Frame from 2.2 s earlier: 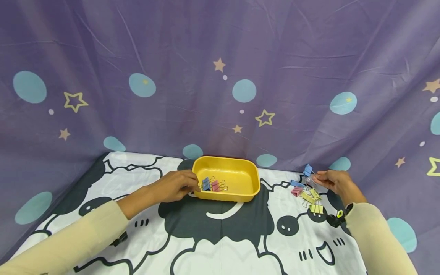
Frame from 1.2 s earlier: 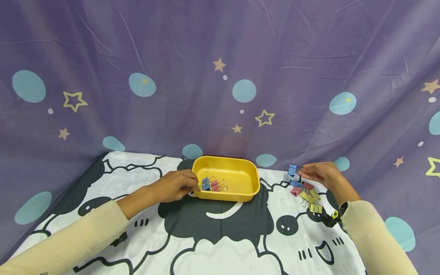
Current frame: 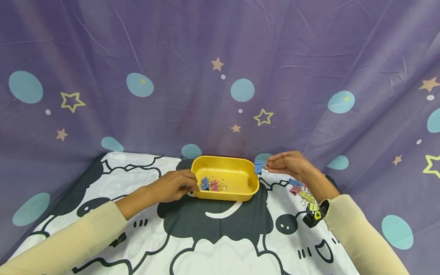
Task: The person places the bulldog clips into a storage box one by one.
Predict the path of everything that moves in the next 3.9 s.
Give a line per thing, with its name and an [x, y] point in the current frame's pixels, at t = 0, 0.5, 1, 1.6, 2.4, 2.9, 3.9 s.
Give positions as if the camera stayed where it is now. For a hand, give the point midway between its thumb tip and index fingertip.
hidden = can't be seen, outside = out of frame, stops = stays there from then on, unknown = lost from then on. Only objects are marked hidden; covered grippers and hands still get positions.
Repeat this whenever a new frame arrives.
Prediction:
blue bulldog clip: [258, 168] [242, 175] [226, 183] [228, 188] stops
blue bulldog clip: [296, 183] [296, 183] [296, 183] [296, 183] [296, 183] [295, 183] [283, 184]
right hand: [263, 162] [245, 168] [230, 174] [250, 172] [289, 174] [294, 181] [287, 180]

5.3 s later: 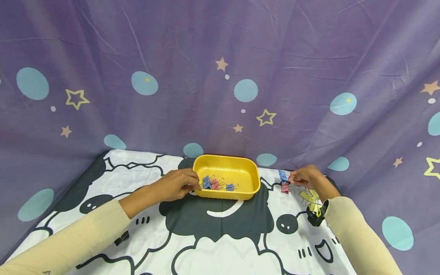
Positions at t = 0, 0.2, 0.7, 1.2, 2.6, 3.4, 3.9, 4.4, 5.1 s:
blue bulldog clip: [283, 176] [282, 173] [268, 166] [256, 159] [202, 174] stops
right hand: [285, 178] [284, 173] [272, 161] [259, 153] [207, 154] [225, 156] [245, 159] [266, 165] [287, 183]

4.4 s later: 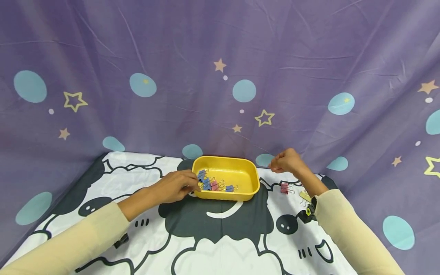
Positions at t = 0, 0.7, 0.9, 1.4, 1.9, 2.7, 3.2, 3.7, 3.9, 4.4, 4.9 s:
pink bulldog clip: [285, 189] [285, 189] [285, 189] [286, 189] [284, 179] [266, 166] [248, 165] [238, 174] [235, 175] [220, 177] [220, 177]
right hand: [265, 166] [286, 183] [285, 184] [286, 185] [284, 176] [266, 161] [248, 160] [237, 167] [234, 168] [233, 170] [238, 172]

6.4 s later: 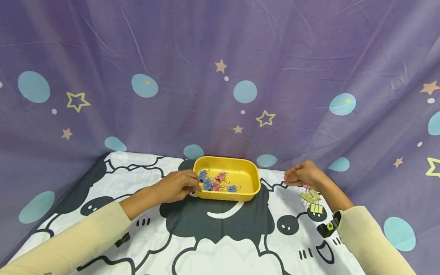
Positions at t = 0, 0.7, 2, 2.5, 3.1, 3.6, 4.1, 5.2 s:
pink bulldog clip: [308, 186] [308, 186] [302, 183] [295, 178] [277, 170] [260, 166] [236, 165] [213, 173]
right hand: [280, 177] [301, 179] [305, 183] [296, 175] [278, 164] [260, 159] [236, 158] [223, 159]

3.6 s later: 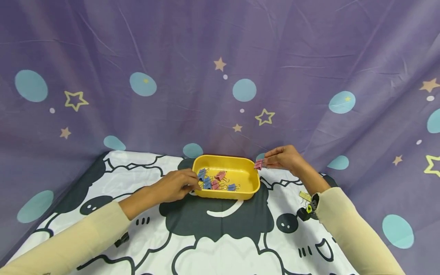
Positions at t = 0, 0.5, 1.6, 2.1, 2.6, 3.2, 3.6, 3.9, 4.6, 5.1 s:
pink bulldog clip: [259, 164] [235, 164] [212, 172] stops
right hand: [260, 158] [236, 157] [222, 158] [235, 160] [247, 161] [264, 163] [276, 169] [285, 175] [303, 183] [307, 189]

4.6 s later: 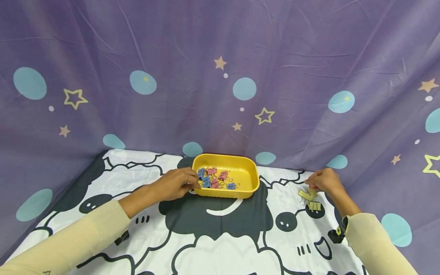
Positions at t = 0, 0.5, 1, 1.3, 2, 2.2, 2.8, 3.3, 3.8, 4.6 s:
yellow bulldog clip: [305, 196] [305, 196] [305, 195] [304, 194] [306, 193] [306, 193] [305, 191] [299, 194] [294, 188] [274, 169]
yellow bulldog clip: [312, 192] [312, 192] [311, 190] [308, 189] [308, 188] [308, 187] stops
right hand: [302, 182] [306, 188] [304, 186] [301, 184] [301, 183] [301, 182] [304, 192] [301, 191] [297, 184] [275, 164]

